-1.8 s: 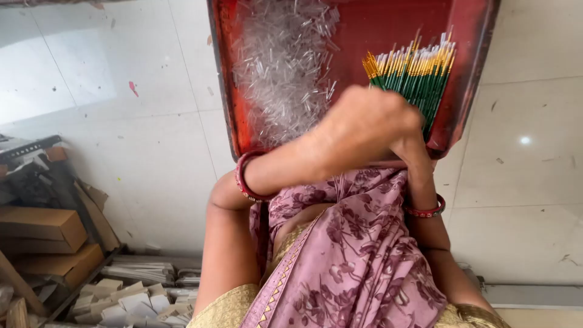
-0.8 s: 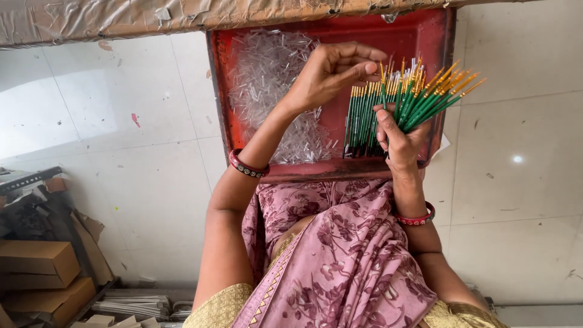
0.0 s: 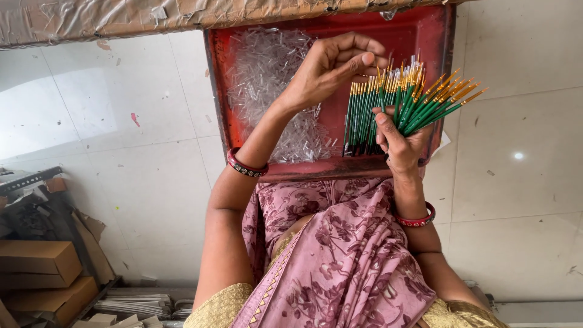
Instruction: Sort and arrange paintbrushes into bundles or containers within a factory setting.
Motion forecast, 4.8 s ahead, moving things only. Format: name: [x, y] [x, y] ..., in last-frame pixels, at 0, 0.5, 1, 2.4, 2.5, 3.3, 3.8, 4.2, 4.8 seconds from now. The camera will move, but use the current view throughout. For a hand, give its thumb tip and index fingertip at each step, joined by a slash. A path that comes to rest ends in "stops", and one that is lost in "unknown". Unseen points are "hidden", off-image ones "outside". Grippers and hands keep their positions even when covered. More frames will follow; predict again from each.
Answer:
bundle of green paintbrushes: [424, 110] [422, 109] [425, 87] [416, 85] [413, 87] [414, 87] [419, 106] [388, 101] [420, 98]
left hand: [368, 59]/[380, 51] [373, 65]/[381, 59] [370, 69]/[371, 60] [313, 92]/[316, 97] [315, 91]/[317, 99] [344, 79]/[345, 71] [360, 55]/[374, 48] [369, 61]/[370, 53] [370, 64]/[382, 56]
right hand: [382, 114]/[382, 113] [382, 115]/[384, 110] [397, 94]/[386, 93] [396, 93]/[385, 95] [393, 94]/[381, 98] [393, 94]/[379, 91] [379, 115]/[381, 112] [371, 102]/[375, 98] [382, 107]/[384, 108]

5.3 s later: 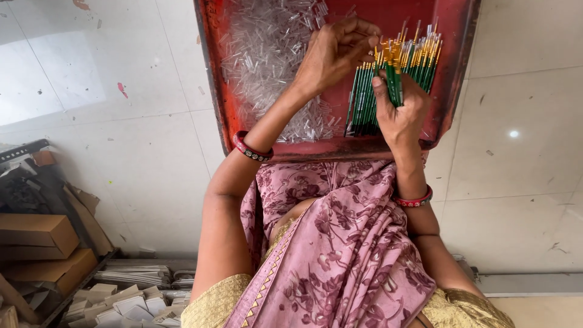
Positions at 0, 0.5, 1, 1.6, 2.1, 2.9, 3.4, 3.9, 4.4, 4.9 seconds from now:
bundle of green paintbrushes: [394, 80] [418, 72] [419, 81] [416, 74] [415, 80] [378, 74] [418, 66] [421, 73] [423, 79] [434, 61]
left hand: [374, 42]/[376, 30] [372, 43]/[379, 32] [380, 53]/[385, 48] [372, 49]/[376, 39] [370, 41]/[377, 36] [310, 60]/[303, 44] [300, 39]/[303, 48] [368, 45]/[372, 31] [376, 43]/[390, 37] [358, 58]/[370, 42]
right hand: [376, 78]/[381, 75] [392, 85]/[388, 83] [385, 88]/[381, 87] [388, 84]/[382, 78] [382, 94]/[379, 91] [370, 83]/[370, 77] [397, 75]/[393, 65] [391, 83]/[381, 91] [388, 90]/[382, 95] [416, 69]/[415, 61]

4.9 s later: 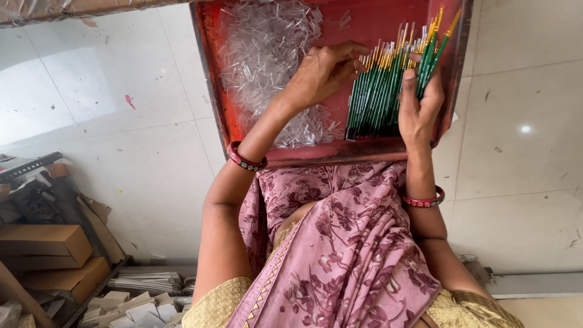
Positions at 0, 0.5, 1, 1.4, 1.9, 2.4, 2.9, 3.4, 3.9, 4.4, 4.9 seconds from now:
bundle of green paintbrushes: [428, 62] [412, 87] [401, 89] [432, 65] [404, 72] [406, 71] [414, 70] [408, 87] [386, 81] [405, 74] [406, 84]
left hand: [353, 63]/[365, 46] [366, 40]/[376, 36] [367, 49]/[372, 45] [289, 23]/[297, 8] [334, 12]/[338, 16] [334, 66]/[330, 56] [345, 61]/[342, 60] [362, 43]/[378, 33] [364, 51]/[364, 43] [363, 52]/[370, 44] [369, 52]/[372, 45]
right hand: [411, 71]/[410, 63] [375, 102]/[373, 100] [371, 99]/[364, 97] [416, 70]/[422, 56] [389, 80]/[372, 77] [392, 79]/[374, 75] [392, 81]/[378, 84] [381, 95]/[372, 98] [366, 86]/[364, 86] [382, 87]/[377, 87] [377, 91]/[370, 89]

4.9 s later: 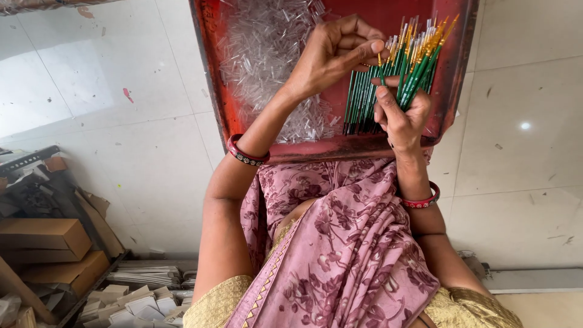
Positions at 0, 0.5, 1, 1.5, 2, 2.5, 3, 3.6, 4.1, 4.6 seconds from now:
bundle of green paintbrushes: [413, 80] [414, 65] [406, 82] [386, 79] [396, 84] [399, 70] [407, 71] [408, 76] [405, 63] [408, 78]
left hand: [375, 46]/[379, 39] [363, 50]/[360, 42] [360, 26]/[376, 15] [370, 45]/[357, 44] [304, 49]/[300, 40] [309, 49]/[310, 51] [359, 40]/[362, 29] [375, 44]/[382, 39] [367, 56]/[381, 41] [365, 28]/[382, 20]
right hand: [382, 87]/[376, 85] [399, 74]/[386, 62] [379, 90]/[370, 86] [371, 83]/[364, 76] [390, 91]/[368, 96] [383, 84]/[367, 73] [387, 83]/[377, 83] [384, 88]/[377, 86] [396, 78]/[385, 70] [383, 93]/[381, 91]

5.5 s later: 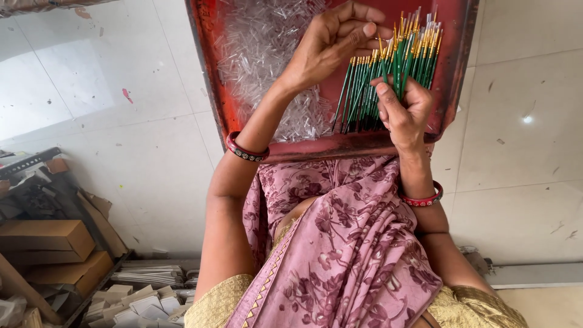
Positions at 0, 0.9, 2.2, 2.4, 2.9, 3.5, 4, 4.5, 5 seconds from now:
bundle of green paintbrushes: [399, 75] [421, 58] [399, 61] [395, 68] [400, 76] [405, 63] [406, 81] [386, 81] [383, 77]
left hand: [367, 27]/[381, 19] [329, 10]/[322, 1] [341, 31]/[341, 23] [360, 34]/[367, 27] [363, 24]/[376, 16] [355, 45]/[360, 40] [363, 20]/[380, 8] [362, 32]/[374, 9] [366, 32]/[376, 21]
right hand: [383, 84]/[376, 84] [408, 61]/[407, 55] [398, 71]/[380, 70] [384, 79]/[377, 82] [379, 86]/[380, 89] [398, 69]/[383, 63] [384, 85]/[376, 81] [373, 78]/[369, 68] [383, 84]/[373, 78]

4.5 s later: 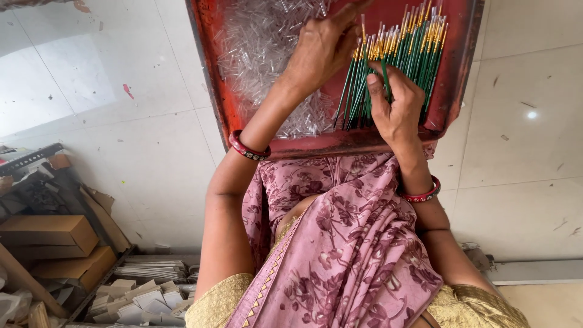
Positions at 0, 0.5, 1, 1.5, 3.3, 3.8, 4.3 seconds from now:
bundle of green paintbrushes: [385, 77] [382, 73] [372, 72] hidden hidden hidden hidden
left hand: [360, 27]/[372, 3] [363, 27]/[374, 15] [372, 36]/[378, 30] [357, 95]/[339, 84] [374, 66]/[360, 72] [372, 61]/[355, 71] [378, 59]/[366, 67]
right hand: [372, 75]/[368, 64] [381, 80]/[371, 74] [372, 83]/[362, 75] [372, 84]/[388, 81] outside unknown

